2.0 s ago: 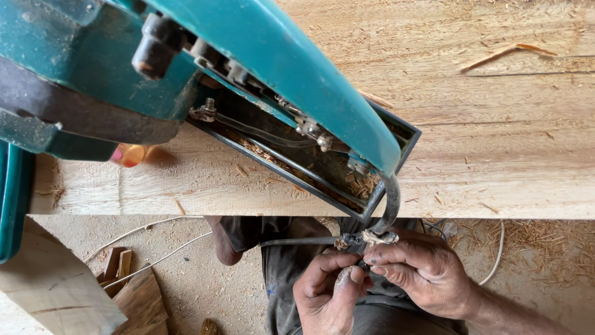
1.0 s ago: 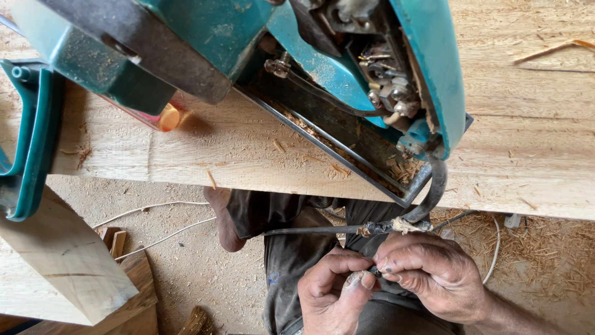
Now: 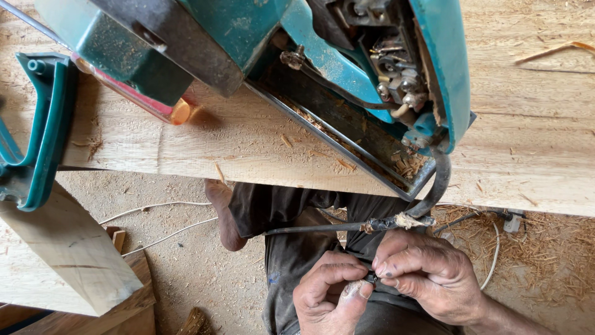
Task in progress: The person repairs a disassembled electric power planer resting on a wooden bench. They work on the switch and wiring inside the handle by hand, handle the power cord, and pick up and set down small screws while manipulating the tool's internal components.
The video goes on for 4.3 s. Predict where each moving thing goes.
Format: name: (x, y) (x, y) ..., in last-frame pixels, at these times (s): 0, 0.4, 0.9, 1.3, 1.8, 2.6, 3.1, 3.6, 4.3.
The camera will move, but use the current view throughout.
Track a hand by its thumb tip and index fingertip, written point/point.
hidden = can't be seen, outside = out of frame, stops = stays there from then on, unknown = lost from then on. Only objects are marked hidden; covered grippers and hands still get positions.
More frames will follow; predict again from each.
small black switch part: (371, 277) (373, 275) (373, 280) (374, 287) (376, 279) (368, 283) (364, 289) (372, 292) (365, 295)
left hand: (367, 283)/(362, 274) (371, 278)/(367, 272) (369, 284)/(363, 276) (379, 291)/(366, 284) (371, 283)/(369, 277) (362, 286)/(360, 277) (355, 289)/(359, 285) (363, 293)/(363, 290) (360, 301)/(357, 294)
right hand: (384, 286)/(386, 275) (389, 287)/(385, 273) (382, 288)/(384, 275) (384, 296)/(386, 283) (392, 292)/(391, 278) (384, 294)/(380, 285) (379, 300)/(374, 288) (384, 296)/(383, 288) (392, 288)/(381, 287)

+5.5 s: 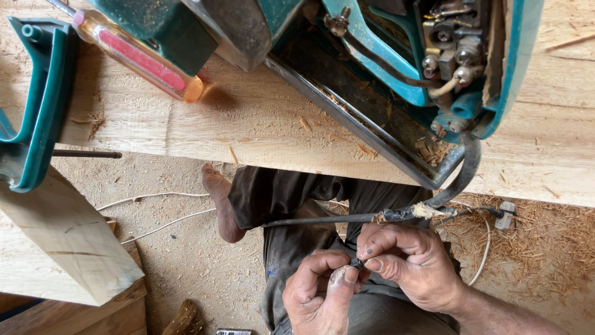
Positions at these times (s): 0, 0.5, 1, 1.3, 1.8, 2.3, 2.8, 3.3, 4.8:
small black switch part: (357, 263) (357, 271) (349, 282) (349, 274) outside outside outside outside hidden
left hand: (351, 266)/(347, 262) (358, 276)/(347, 274) (344, 283)/(343, 279) (344, 281)/(343, 274) outside outside outside outside unknown
right hand: (373, 265)/(370, 258) (369, 275)/(369, 266) (362, 299)/(358, 280) (364, 289)/(363, 273) outside outside outside outside unknown

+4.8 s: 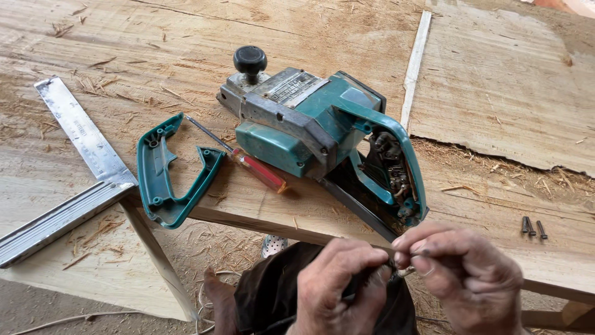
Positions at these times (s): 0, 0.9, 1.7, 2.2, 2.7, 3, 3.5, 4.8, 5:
small black switch part: (392, 265) hidden (387, 150) (382, 154) (390, 151) (392, 153) stops
left hand: (389, 267)/(382, 253) (368, 174)/(365, 148) (370, 173)/(373, 142) (369, 169)/(369, 146) (380, 169)/(375, 142) (374, 170)/(371, 147) (372, 177)/(373, 152) (378, 178)/(379, 152) (378, 177)/(380, 151)
right hand: (422, 261)/(426, 253) (423, 174)/(422, 153) (397, 160)/(398, 140) (399, 159)/(401, 142) (400, 159)/(402, 144) (407, 160)/(413, 135) (407, 173)/(427, 140) (424, 174)/(427, 156) (415, 175)/(408, 163)

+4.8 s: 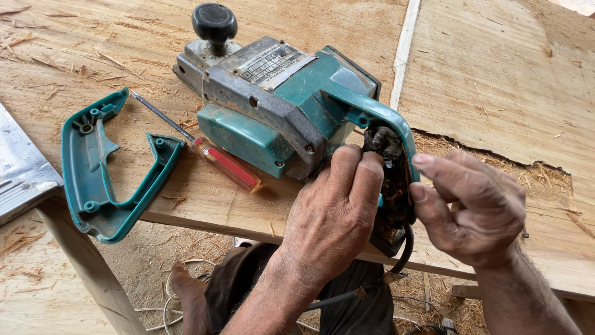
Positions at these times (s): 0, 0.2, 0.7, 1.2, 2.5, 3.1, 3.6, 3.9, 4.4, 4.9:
left hand: (367, 188)/(371, 159) (367, 188)/(372, 158) (367, 192)/(372, 162) (350, 187)/(352, 160) (334, 196)/(346, 152) (330, 203)/(340, 156) (334, 202)/(342, 159) (334, 204)/(343, 157) (335, 201)/(339, 156) (351, 214)/(358, 166)
right hand: (419, 185)/(426, 166) (408, 184)/(404, 173) (398, 181)/(398, 166) (387, 181)/(384, 168) (376, 180)/(375, 162) (380, 188)/(410, 148) (382, 181)/(395, 155) (383, 180)/(387, 160) (383, 178)/(387, 165) (387, 183)/(382, 170)

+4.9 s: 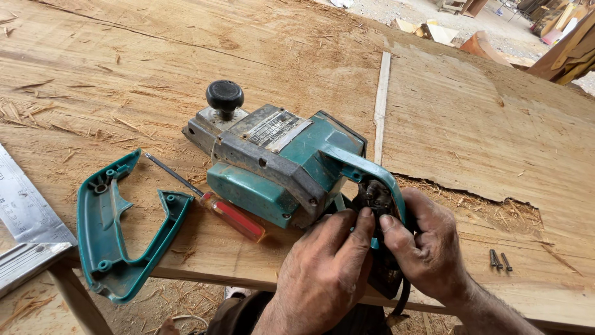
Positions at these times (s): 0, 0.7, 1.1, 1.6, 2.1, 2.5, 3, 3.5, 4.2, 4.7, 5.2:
left hand: (363, 247)/(367, 207) (360, 248)/(367, 205) (351, 240)/(352, 199) (350, 235)/(344, 194) (358, 231)/(345, 196) (364, 230)/(349, 199) (365, 229)/(352, 198) (355, 229)/(345, 198) (338, 235)/(332, 197) (337, 229)/(333, 199) (344, 232)/(335, 198)
right hand: (388, 219)/(383, 208) (390, 220)/(390, 217) (380, 220)/(389, 214) (384, 220)/(385, 210) (384, 222)/(382, 202) (388, 224)/(381, 205) (390, 223)/(380, 209) (403, 221)/(382, 198) (372, 216)/(376, 199) (373, 215)/(375, 197) (376, 218)/(380, 203)

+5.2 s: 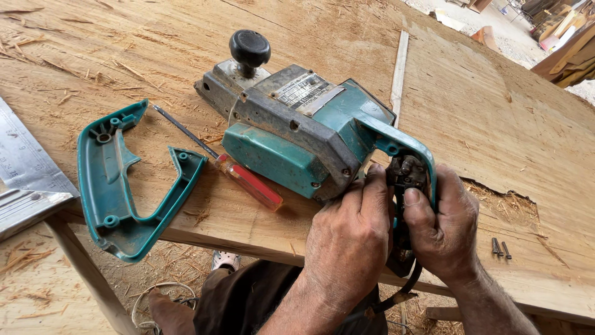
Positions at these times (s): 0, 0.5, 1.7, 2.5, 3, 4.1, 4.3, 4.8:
teal electric planer: (311, 130) (312, 132) (318, 141) (347, 180) (337, 179) (315, 164) stops
left hand: (380, 202)/(374, 167) (390, 199)/(379, 161) (398, 204)/(390, 189) (430, 251)/(424, 230) (413, 268)/(416, 237) (381, 284)/(389, 249) (382, 286)/(390, 250) (376, 296)/(389, 247)
right hand: (413, 191)/(415, 177) (413, 192)/(415, 179) (415, 205)/(417, 190) (455, 253)/(454, 233) (443, 252)/(443, 225) (420, 261)/(420, 244) (422, 262)/(419, 243) (428, 272)/(422, 232)

